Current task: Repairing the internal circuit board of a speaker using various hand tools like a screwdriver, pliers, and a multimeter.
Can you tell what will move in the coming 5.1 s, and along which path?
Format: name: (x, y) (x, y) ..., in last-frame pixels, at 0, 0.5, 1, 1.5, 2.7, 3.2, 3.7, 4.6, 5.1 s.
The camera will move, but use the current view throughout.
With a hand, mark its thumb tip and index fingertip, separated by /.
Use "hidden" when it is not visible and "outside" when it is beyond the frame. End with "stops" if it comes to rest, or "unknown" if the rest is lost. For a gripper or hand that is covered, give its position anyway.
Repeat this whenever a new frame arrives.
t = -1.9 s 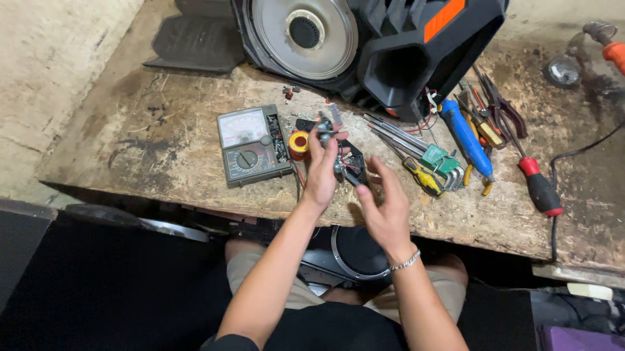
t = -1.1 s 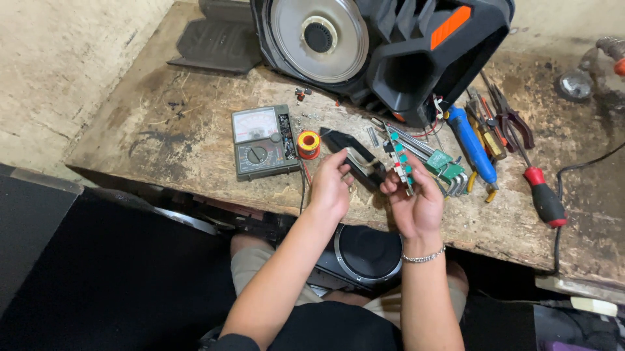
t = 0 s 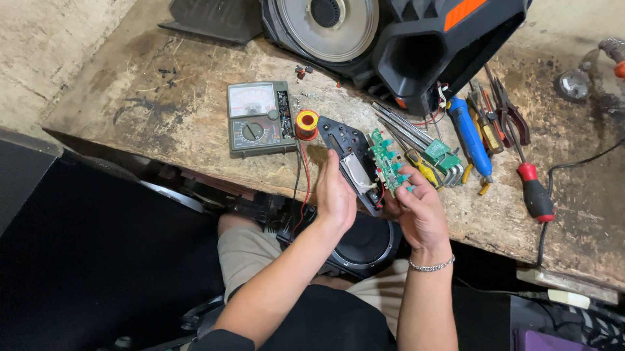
green circuit board: (387, 164) (380, 168) (404, 160) (382, 162) (367, 153) (365, 154) (368, 159) (372, 164) (375, 167)
left hand: (329, 153)/(329, 151) (339, 154)/(339, 147) (332, 159)/(339, 146) (342, 154)/(337, 162) (349, 138)/(351, 129) (348, 149)/(363, 137) (339, 151)/(365, 138) (341, 151)/(365, 138) (356, 144)/(365, 133)
right hand: (399, 190)/(400, 171) (394, 187)/(392, 172) (405, 176)/(397, 168) (391, 178)/(388, 164) (382, 165)/(381, 147) (375, 177)/(375, 157) (379, 179)/(377, 161) (377, 182)/(379, 151) (376, 182)/(379, 148)

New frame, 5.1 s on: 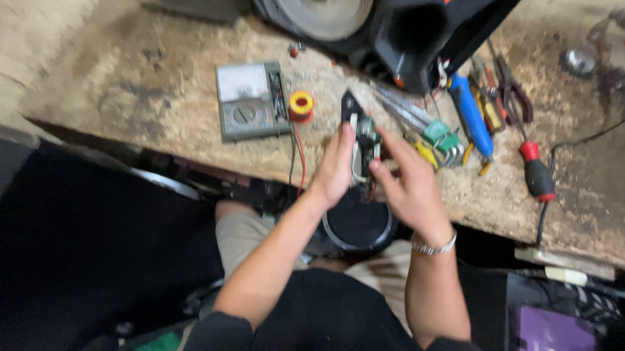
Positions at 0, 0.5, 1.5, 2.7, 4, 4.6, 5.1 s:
green circuit board: (371, 148) (374, 135) (370, 131) (377, 147) (371, 166) (376, 165) (378, 177)
black plastic control panel: (355, 144) (351, 138) (351, 137) (364, 137) (364, 153) (366, 154) (365, 161)
left hand: (350, 125)/(360, 112) (349, 102)/(365, 97) (335, 93)/(376, 96) (355, 119)/(390, 107) (357, 140)/(372, 140) (364, 145)/(372, 145) (362, 164)/(368, 149)
right hand: (373, 164)/(375, 129) (377, 142)/(385, 102) (367, 149)/(380, 102) (373, 171)/(393, 122) (363, 190)/(404, 143) (364, 191)/(405, 142) (367, 203)/(403, 163)

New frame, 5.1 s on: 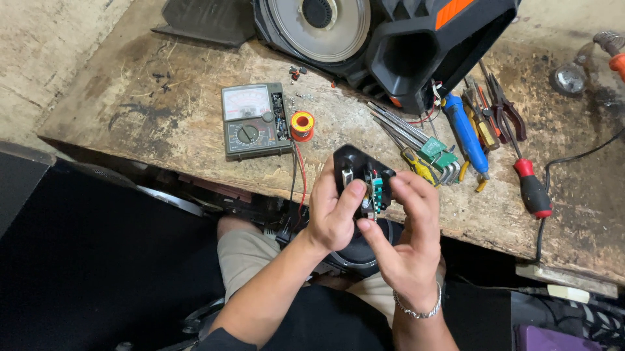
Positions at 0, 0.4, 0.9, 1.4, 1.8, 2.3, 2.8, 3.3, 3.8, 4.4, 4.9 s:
green circuit board: (374, 196) (373, 201) (376, 203) (378, 203) (380, 204) (381, 200) (332, 181) (323, 191) (348, 207) (365, 212) (376, 228)
black plastic control panel: (361, 180) (362, 185) (365, 190) (368, 188) (370, 189) (371, 189) (335, 177) (336, 197) (353, 184) (359, 192) (365, 208)
long-nose pliers with dark red handles: (502, 104) (502, 104) (502, 104) (502, 104) (502, 104) (502, 104) (502, 104) (502, 104) (571, 73) (454, 240) (450, 246)
left hand: (358, 183)/(365, 169) (360, 195)/(368, 172) (366, 201)/(372, 181) (365, 195)/(369, 180) (368, 195)/(369, 180) (383, 236)/(369, 182) (329, 164)/(328, 139) (318, 157)/(344, 162) (351, 202)/(364, 159) (371, 241)/(358, 190) (379, 257)/(367, 190)
right hand: (364, 221)/(397, 182) (364, 227)/(385, 197) (367, 227)/(392, 191) (380, 225)/(407, 176) (381, 222)/(400, 180) (385, 215)/(400, 179) (432, 152)/(442, 134) (520, 110)/(534, 95) (564, 83)/(565, 90) (475, 268)/(451, 278) (467, 271)/(454, 282)

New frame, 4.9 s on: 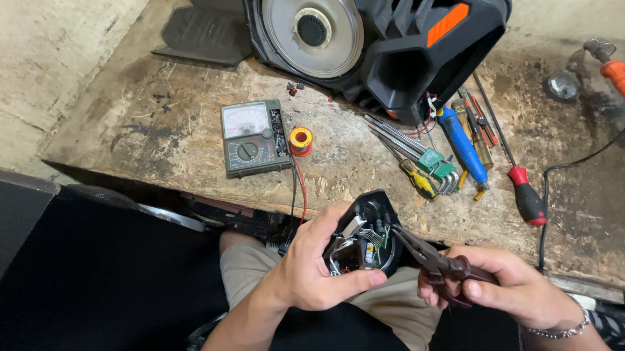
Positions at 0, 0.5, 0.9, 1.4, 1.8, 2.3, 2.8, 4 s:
green circuit board: (375, 248) (367, 242) (355, 208) (347, 207) (342, 208) (336, 215) (328, 208) (327, 209)
black plastic control panel: (363, 228) (359, 225) (346, 194) (339, 193) (338, 193) (335, 205) (325, 200) (321, 202)
long-nose pliers with dark red handles: (447, 267) (446, 264) (421, 238) (404, 220) (415, 217) (405, 188) (395, 181) (388, 187)
left hand: (380, 277)/(365, 210) (372, 269)/(358, 209) (360, 231)/(350, 172) (355, 216)/(354, 178) (353, 207)/(350, 174) (347, 199)/(350, 180) (341, 188)/(341, 181) (342, 192)/(337, 184)
right hand: (467, 290)/(455, 299) (459, 276)/(434, 286) (429, 254)/(413, 268) (421, 240)/(393, 246) (421, 237)/(399, 236) (421, 207)/(437, 196) (406, 200)/(423, 188) (413, 207)/(414, 205)

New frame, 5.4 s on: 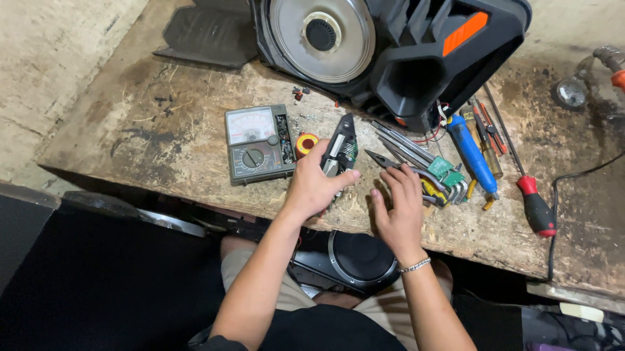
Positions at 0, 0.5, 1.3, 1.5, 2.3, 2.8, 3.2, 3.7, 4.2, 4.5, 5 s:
green circuit board: (347, 159) (338, 189) (286, 173) (294, 171) (322, 176) (332, 178) stops
black plastic control panel: (337, 159) (337, 180) (295, 165) (300, 163) (316, 168) (326, 169) stops
yellow and red solder spool: (307, 145) (307, 145) (353, 126) (355, 127) (359, 131) stops
left hand: (357, 176)/(342, 151) (357, 186)/(353, 163) (273, 163)/(293, 143) (284, 164)/(292, 136) (339, 173)/(328, 150) (349, 169)/(338, 149) stops
right hand: (371, 189)/(381, 174) (378, 184)/(379, 170) (341, 133)/(343, 113) (328, 113)/(322, 107) (340, 106)/(339, 103) (351, 137)/(347, 132) (344, 138)/(342, 133) (346, 141)/(345, 132) (346, 141)/(341, 137) (346, 140)/(344, 138) (347, 140)/(347, 137)

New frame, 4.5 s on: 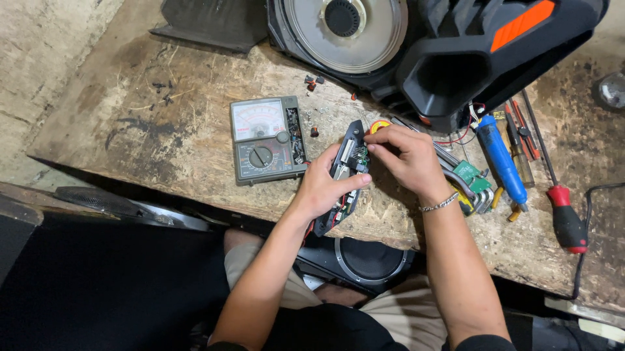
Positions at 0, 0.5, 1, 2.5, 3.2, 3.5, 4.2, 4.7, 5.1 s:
green circuit board: (352, 184) (352, 183) (351, 184) (364, 171) (365, 170) (364, 162) (354, 169) (358, 176) (358, 176)
black plastic control panel: (344, 175) (344, 175) (343, 175) (355, 164) (355, 162) (351, 159) (343, 166) (350, 170) (350, 171)
yellow and black screwdriver: (461, 199) (461, 199) (461, 199) (461, 199) (461, 199) (461, 199) (453, 199) (472, 150) (424, 128)
left hand: (373, 178)/(358, 152) (373, 177)/(358, 152) (372, 178)/(357, 152) (377, 183)/(357, 154) (377, 180)/(359, 152) (377, 173)/(356, 148) (360, 157)/(342, 144) (375, 159)/(355, 144) (377, 159)/(359, 147)
right hand: (369, 145)/(366, 143) (369, 145)/(369, 141) (370, 145)/(369, 144) (376, 143)/(373, 148) (371, 140)/(373, 141) (377, 136)/(382, 153) (456, 217)/(474, 198) (481, 146)/(485, 131) (413, 121)/(421, 117)

